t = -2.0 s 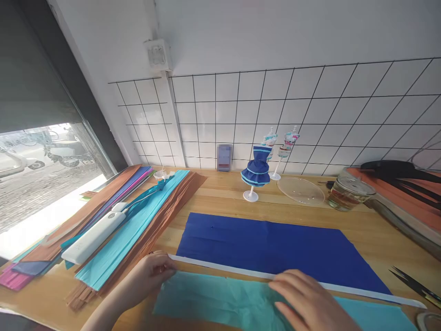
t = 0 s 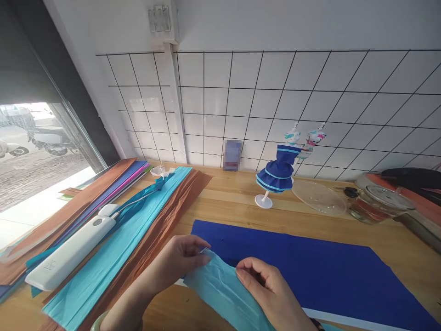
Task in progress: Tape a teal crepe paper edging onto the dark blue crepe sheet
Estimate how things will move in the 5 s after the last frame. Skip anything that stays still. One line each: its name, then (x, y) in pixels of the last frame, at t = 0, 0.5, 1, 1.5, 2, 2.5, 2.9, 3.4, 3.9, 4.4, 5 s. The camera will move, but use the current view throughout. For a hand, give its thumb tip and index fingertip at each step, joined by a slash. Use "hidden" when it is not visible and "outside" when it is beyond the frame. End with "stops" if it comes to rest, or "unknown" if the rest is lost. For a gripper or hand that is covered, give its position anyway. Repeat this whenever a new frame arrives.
teal crepe paper strip: (245, 306) (245, 306) (245, 307) (243, 306) (241, 303) (242, 304) (241, 305) (242, 305) (244, 305) (246, 309) (247, 320)
left hand: (211, 257)/(210, 251) (205, 253)/(207, 253) (200, 252)/(201, 258) (202, 252)/(200, 255) (204, 250)/(204, 250) (203, 245)/(205, 254) (202, 246)/(203, 252) (202, 246)/(205, 253) (203, 249)/(204, 250) (203, 252)/(203, 253) (198, 290)/(209, 270)
right hand: (236, 269)/(235, 281) (239, 273)/(233, 272) (243, 278)/(234, 280) (246, 284)/(230, 282) (242, 281)/(235, 276) (245, 285)/(237, 283) (244, 283)/(234, 282) (243, 281)/(234, 281) (245, 279)/(236, 280) (244, 275)/(237, 284) (239, 284)/(232, 274)

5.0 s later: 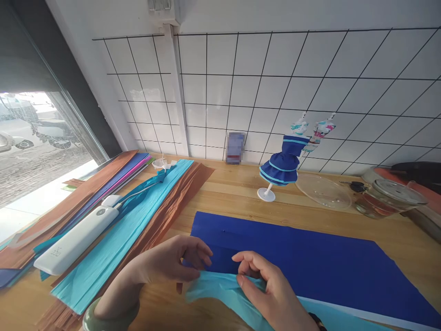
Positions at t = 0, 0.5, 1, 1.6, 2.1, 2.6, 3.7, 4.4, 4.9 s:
teal crepe paper strip: (248, 308) (239, 319) (239, 321) (241, 322) (250, 324) outside outside outside outside
left hand: (200, 278)/(211, 260) (208, 289)/(218, 281) (205, 293)/(208, 301) (207, 287)/(204, 293) (194, 294)/(192, 296) (192, 301)/(190, 296) (190, 302)/(188, 294) (189, 301)/(188, 293) (189, 268)/(182, 268)
right hand: (240, 274)/(233, 264) (231, 286)/(225, 279) (230, 289)/(224, 293) (236, 297)/(223, 281) (248, 304)/(247, 314) outside/(264, 310) unknown

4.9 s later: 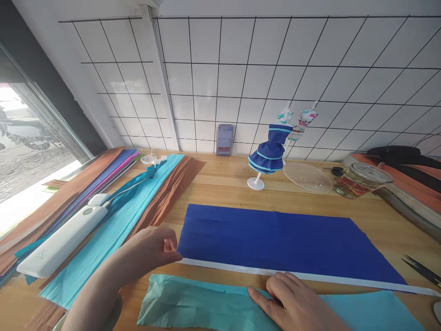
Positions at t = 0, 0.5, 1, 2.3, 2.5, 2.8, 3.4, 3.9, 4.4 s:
teal crepe paper strip: (256, 311) (256, 311) (258, 312) (289, 317) (291, 318) (293, 316) (289, 315) (298, 316) (301, 314)
left hand: (182, 257)/(176, 258) (199, 276)/(197, 278) (207, 282)/(196, 278) (247, 287)/(245, 279) (266, 282)/(267, 291) (264, 269)/(259, 276) (262, 284)/(258, 287) (261, 286)/(256, 287) (261, 281)/(254, 287)
right hand: outside/(253, 297) outside/(251, 294) outside/(250, 294) (312, 305)/(288, 290) (315, 304)/(291, 294) (322, 307)/(296, 293) (360, 314)/(332, 301) (399, 315)/(370, 300) (435, 321)/(401, 302)

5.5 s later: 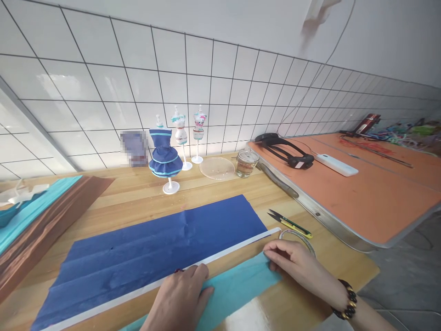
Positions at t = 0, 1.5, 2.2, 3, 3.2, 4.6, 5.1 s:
teal crepe paper strip: (214, 299) (190, 309) (186, 307) (194, 307) (193, 306) (196, 304) (196, 305)
left hand: (202, 285)/(205, 286) (213, 276)/(219, 283) (195, 297)/(208, 297) (183, 304)/(197, 303) (183, 305)/(199, 296) (188, 306)/(203, 292) (184, 303)/(206, 284)
right hand: (267, 249)/(272, 264) (257, 256)/(254, 265) (256, 257)/(254, 264) (265, 266)/(253, 264) (263, 267)/(253, 264) (267, 264)/(254, 261) (267, 264)/(256, 258)

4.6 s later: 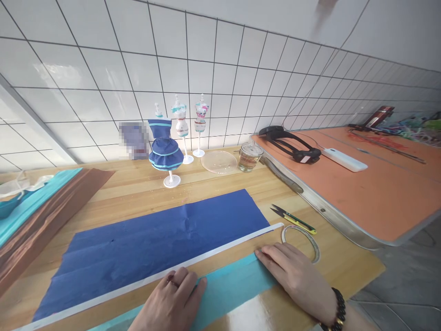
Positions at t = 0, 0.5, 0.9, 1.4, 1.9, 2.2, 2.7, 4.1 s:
right hand: (269, 260)/(256, 256) (269, 259)/(257, 253) (271, 260)/(259, 252) (237, 297)/(221, 274) (242, 297)/(233, 268) (252, 285)/(252, 256) (252, 276)/(254, 248) (242, 291)/(244, 258)

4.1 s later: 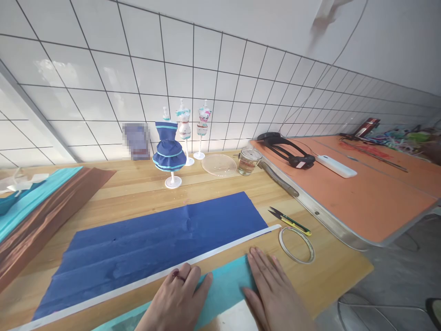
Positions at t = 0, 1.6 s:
teal crepe paper strip: (196, 297) (161, 323)
left hand: (191, 297)/(207, 280) (140, 319)/(155, 318)
right hand: (243, 289)/(245, 256) (205, 317)/(196, 288)

